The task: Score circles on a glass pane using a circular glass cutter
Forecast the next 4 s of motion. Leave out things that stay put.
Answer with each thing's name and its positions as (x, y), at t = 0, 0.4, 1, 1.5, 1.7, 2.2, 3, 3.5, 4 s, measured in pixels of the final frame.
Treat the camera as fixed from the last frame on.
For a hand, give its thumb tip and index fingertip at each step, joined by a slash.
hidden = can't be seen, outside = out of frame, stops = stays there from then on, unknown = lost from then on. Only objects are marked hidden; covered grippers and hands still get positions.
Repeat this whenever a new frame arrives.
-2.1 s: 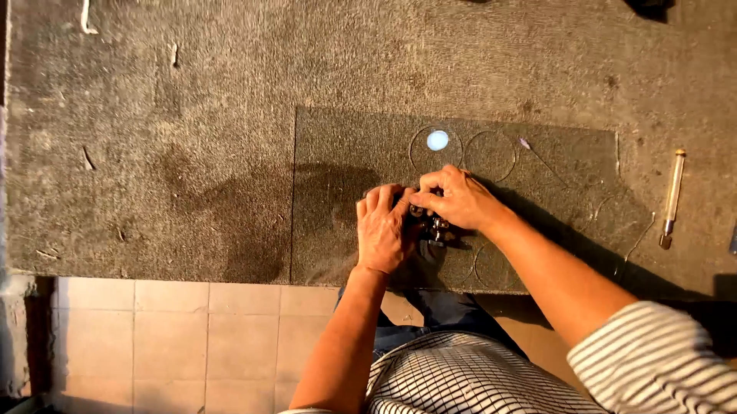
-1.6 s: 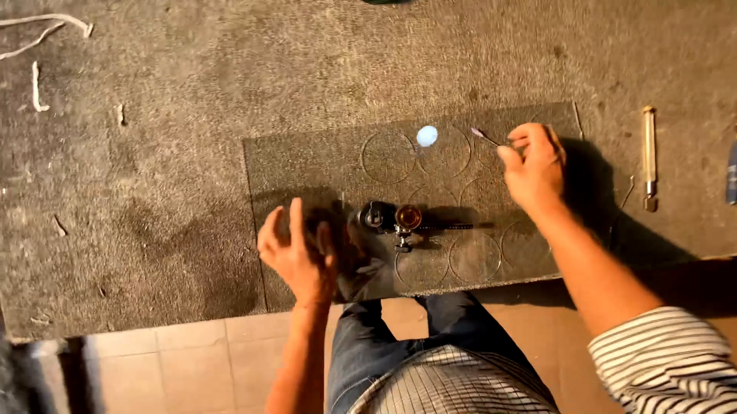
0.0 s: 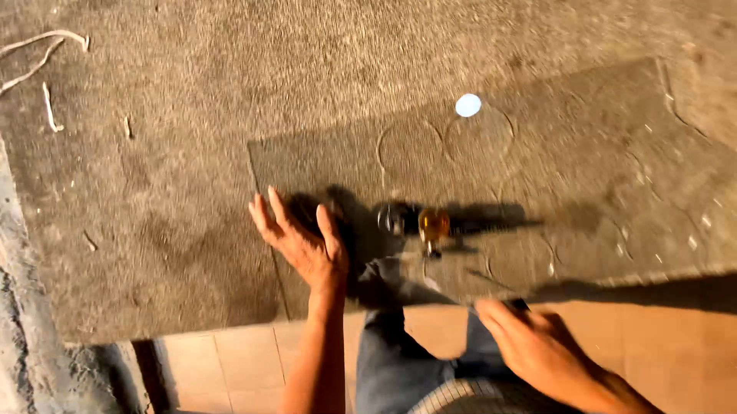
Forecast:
black circular glass cutter with amber knob: (431, 224) (431, 224) (431, 224) (431, 224) (431, 224) (427, 224) (391, 244) (359, 286) (379, 211)
purple-tipped oil swab stick: (457, 300) (419, 270) (393, 245) (451, 188) (513, 142) (570, 147) stops
left hand: (319, 206)/(270, 191) (274, 399)/(246, 380) outside/(338, 407) (340, 399)/(326, 383) (318, 371)/(278, 362) (300, 264)/(209, 221) (300, 269)/(203, 242) (300, 359)/(237, 369) (320, 281)/(213, 287)
right hand: (499, 332)/(482, 315) (462, 294)/(451, 284) (418, 234)/(425, 257) (482, 175)/(480, 182) (545, 167)/(536, 165) (484, 219)/(484, 214) (372, 302)/(390, 311) (372, 260)/(350, 265) (339, 209)/(345, 155)

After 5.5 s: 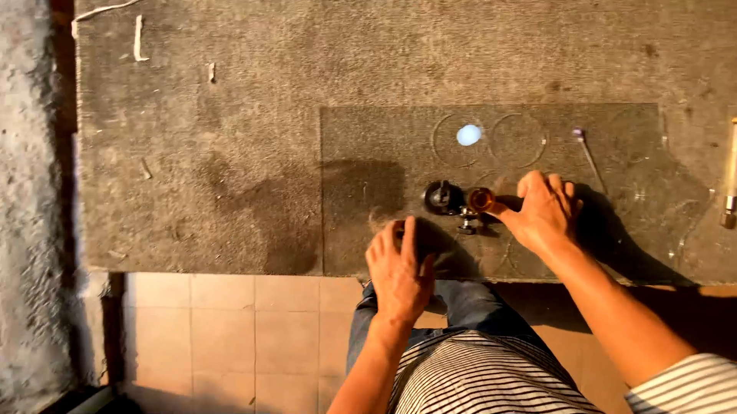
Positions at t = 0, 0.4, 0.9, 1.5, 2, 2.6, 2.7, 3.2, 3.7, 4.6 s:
black circular glass cutter with amber knob: (472, 204) (470, 204) (449, 214) (470, 208) (471, 212) (346, 288) (344, 290) (332, 286) (426, 252) (442, 270)
pen-style glass cutter with brass cap: (732, 175) (732, 175) (732, 175) (732, 175) (728, 174) (491, 227) (488, 231) (548, 208) outside (710, 209)
left hand: (433, 258)/(411, 216) (449, 218)/(430, 173) (446, 206)/(432, 179) (445, 221)/(431, 182) (468, 233)/(449, 209) (360, 313)/(354, 305) (359, 316)/(353, 304) (344, 313)/(333, 297) (433, 293)/(424, 284) (426, 278)/(424, 250)
right hand: (492, 208)/(522, 197) (498, 203)/(514, 188) (430, 202)/(434, 186) (468, 183)/(485, 174) (712, 185)/(719, 189) (488, 240)/(494, 236) (494, 242)/(492, 245) (560, 229)/(558, 223) (724, 195)/outside (496, 265)/(490, 270)

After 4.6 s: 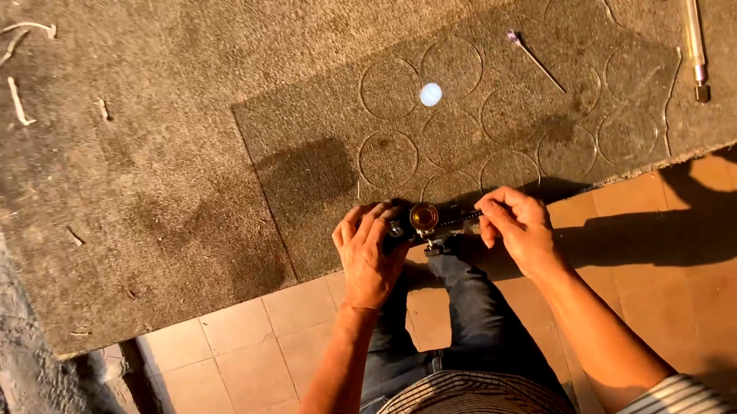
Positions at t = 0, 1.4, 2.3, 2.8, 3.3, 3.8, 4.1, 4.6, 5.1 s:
black circular glass cutter with amber knob: (423, 223) (423, 230) (429, 220) (425, 220) (433, 214) (402, 220) (395, 221) (403, 226) (431, 207)
left hand: (412, 239)/(397, 210) (403, 241)/(389, 197) (400, 231)/(398, 192) (397, 238)/(400, 192) (400, 238)/(396, 197) (400, 233)/(391, 206) (397, 233)/(389, 207) (397, 231)/(389, 207) (372, 246)/(338, 200)
right hand: (482, 200)/(478, 208) (483, 218)/(484, 217) (489, 206)/(488, 207) (477, 203)/(480, 198) (480, 193)/(489, 183) (395, 237)/(400, 216) (385, 234)/(397, 219) (387, 209)/(415, 217) (473, 185)/(477, 181)

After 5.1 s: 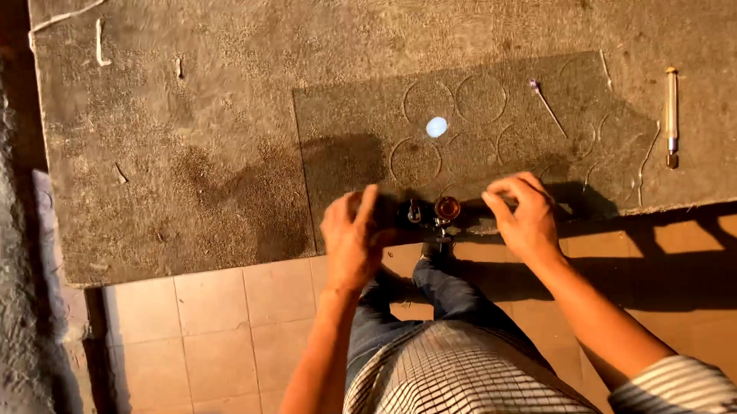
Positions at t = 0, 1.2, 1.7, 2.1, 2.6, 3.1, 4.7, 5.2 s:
black circular glass cutter with amber knob: (443, 213) (443, 214) (442, 218) (414, 250) (388, 217) (381, 232) hidden hidden
left hand: (388, 236)/(370, 189) (376, 159)/(348, 126) (377, 158)/(347, 125) (364, 156)/(329, 124) (274, 286)/(227, 266) (373, 309)/(367, 282) unknown
right hand: (482, 200)/(486, 197) (480, 213)/(484, 212) (480, 215)/(483, 218) (423, 273)/(424, 283) (348, 257)/(356, 280) (372, 242)/(356, 208) unknown

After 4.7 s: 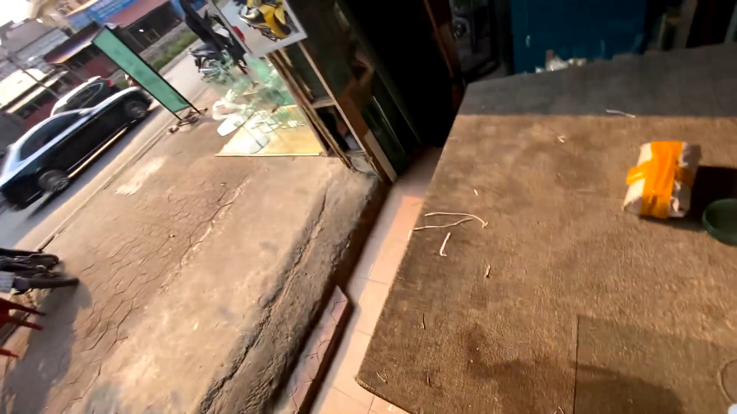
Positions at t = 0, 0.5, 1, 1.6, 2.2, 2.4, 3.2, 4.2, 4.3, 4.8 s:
black circular glass cutter with amber knob: hidden hidden outside outside outside outside outside (520, 399) (528, 402) (651, 377)

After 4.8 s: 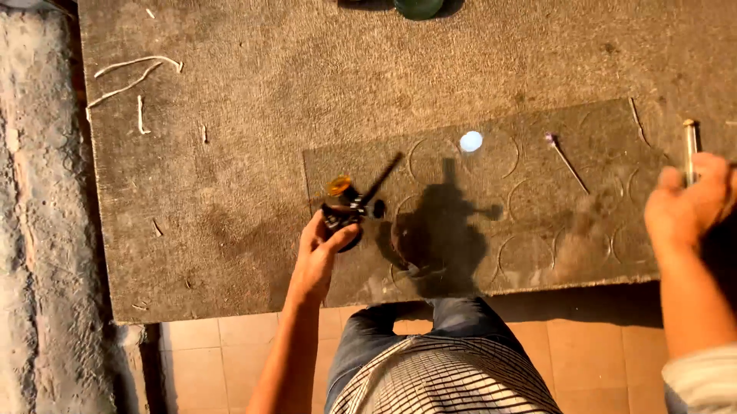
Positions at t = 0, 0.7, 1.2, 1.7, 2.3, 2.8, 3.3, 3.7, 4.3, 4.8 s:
black circular glass cutter with amber knob: (352, 204) (405, 160) (405, 165) (407, 168) (404, 180) (411, 183) (414, 176) (412, 163) (387, 157) (380, 169)
pen-style glass cutter with brass cap: (692, 163) (666, 141) stops
left hand: (352, 228)/(351, 217) (387, 194)/(384, 155) (391, 190)/(362, 139) (391, 181)/(375, 143) (391, 181)/(375, 152) (371, 172)/(377, 158) (371, 168)/(376, 144) (387, 171)/(378, 142) (387, 179)/(377, 148) (390, 184)/(379, 152)
right hand: (666, 175)/(681, 161) (461, 147)/(457, 150) (460, 157)/(455, 159) (462, 162)/(459, 163) (469, 175)/(467, 173) (482, 175)/(478, 180) (481, 171)/(480, 168) (472, 155)/(472, 151) (389, 157)/(394, 141) (367, 153)/(389, 161)

